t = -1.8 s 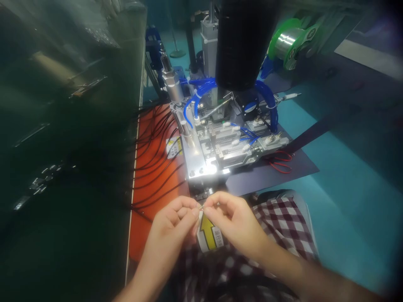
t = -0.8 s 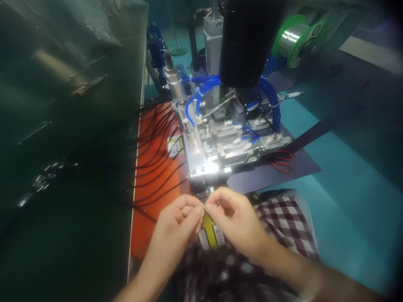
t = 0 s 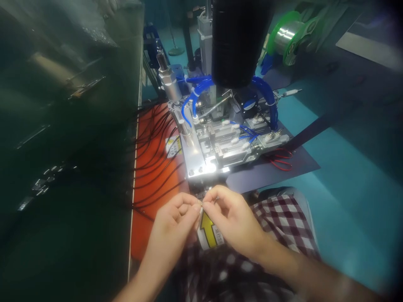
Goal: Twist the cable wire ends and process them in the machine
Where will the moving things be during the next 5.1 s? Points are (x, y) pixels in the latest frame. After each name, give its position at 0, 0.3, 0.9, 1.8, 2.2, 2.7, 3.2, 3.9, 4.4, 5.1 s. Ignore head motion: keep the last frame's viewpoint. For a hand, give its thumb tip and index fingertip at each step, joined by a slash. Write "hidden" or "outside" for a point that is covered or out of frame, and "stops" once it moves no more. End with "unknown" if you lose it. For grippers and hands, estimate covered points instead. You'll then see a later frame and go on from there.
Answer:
left hand: (202, 202)/(199, 212) (205, 204)/(202, 213) (199, 205)/(197, 214) (202, 208)/(200, 213) (200, 209)/(199, 214) (200, 208)/(198, 215) (202, 211)/(201, 219) (199, 212)/(200, 219) (200, 209)/(199, 217) (203, 214)/(202, 219)
right hand: (207, 204)/(206, 210) (208, 202)/(207, 208) (202, 206)/(205, 209) (207, 205)/(205, 205) (208, 209)/(207, 214) (208, 209)/(207, 215) (205, 214)/(207, 214) (204, 213)/(205, 215) (200, 208)/(204, 215) (205, 210)/(209, 217)

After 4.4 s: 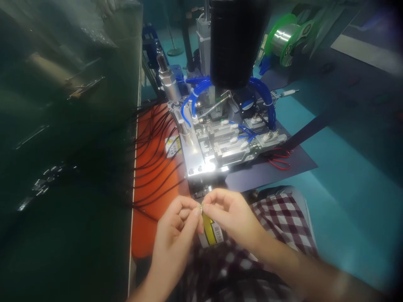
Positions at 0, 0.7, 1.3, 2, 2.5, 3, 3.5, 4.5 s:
black cable with stripped wire ends: (200, 212) (201, 213) (203, 203) (205, 190) stops
left hand: (200, 207)/(199, 214) (203, 211)/(202, 217) (204, 194)/(202, 201) (196, 196)/(205, 192) (193, 197)/(204, 192) stops
right hand: (200, 206)/(203, 212) (204, 208)/(209, 215) (207, 198)/(208, 203) (215, 186)/(217, 193) stops

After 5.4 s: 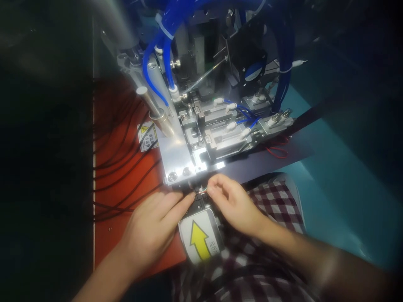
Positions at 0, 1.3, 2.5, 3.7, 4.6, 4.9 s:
right hand: (210, 188)/(211, 195) (205, 192)/(207, 195) (205, 190)/(206, 193) (206, 187)/(207, 192) (204, 184)/(208, 194) (204, 180)/(206, 191)

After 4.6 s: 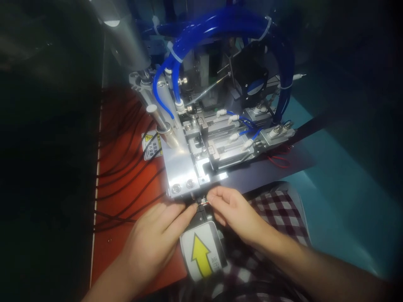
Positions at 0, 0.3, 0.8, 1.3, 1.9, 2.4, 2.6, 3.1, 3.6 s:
left hand: (177, 220)/(196, 206) (177, 221)/(198, 205) (181, 225)/(198, 205) (190, 234)/(199, 205) (185, 231)/(198, 205) (184, 226)/(198, 205) (183, 226)/(199, 205) (177, 222)/(198, 205) (180, 221)/(199, 205)

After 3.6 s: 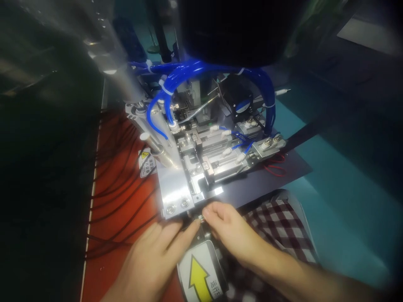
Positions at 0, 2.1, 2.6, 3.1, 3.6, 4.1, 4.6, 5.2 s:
black cable with stripped wire ends: (200, 219) hidden hidden (191, 222) (189, 227) (200, 223) (201, 223) (196, 224)
right hand: (203, 209)/(209, 223) (198, 213)/(205, 220) (199, 211)/(203, 215) (194, 211)/(205, 223) (196, 213)/(206, 223) (206, 213)/(209, 226) (205, 219)/(209, 225) (205, 217)/(209, 226)

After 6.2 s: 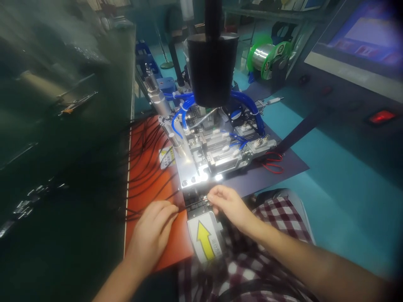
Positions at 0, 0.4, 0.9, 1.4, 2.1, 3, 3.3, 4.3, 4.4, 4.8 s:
black cable with stripped wire ends: (184, 209) (184, 206) (183, 207) (183, 207) (176, 212) (171, 214) (170, 215) (176, 213) stops
left hand: (172, 214)/(179, 212) (165, 217)/(178, 210) (160, 218)/(176, 210) (160, 217)/(175, 209) (154, 223)/(164, 219) stops
right hand: (207, 195)/(212, 202) (209, 192)/(213, 201) (207, 193)/(212, 203) (208, 192)/(212, 201) (209, 196)/(211, 201) (203, 201)/(208, 201) (206, 193)/(212, 203) (208, 199)/(209, 203) (207, 198)/(208, 202) (223, 211)/(206, 202)

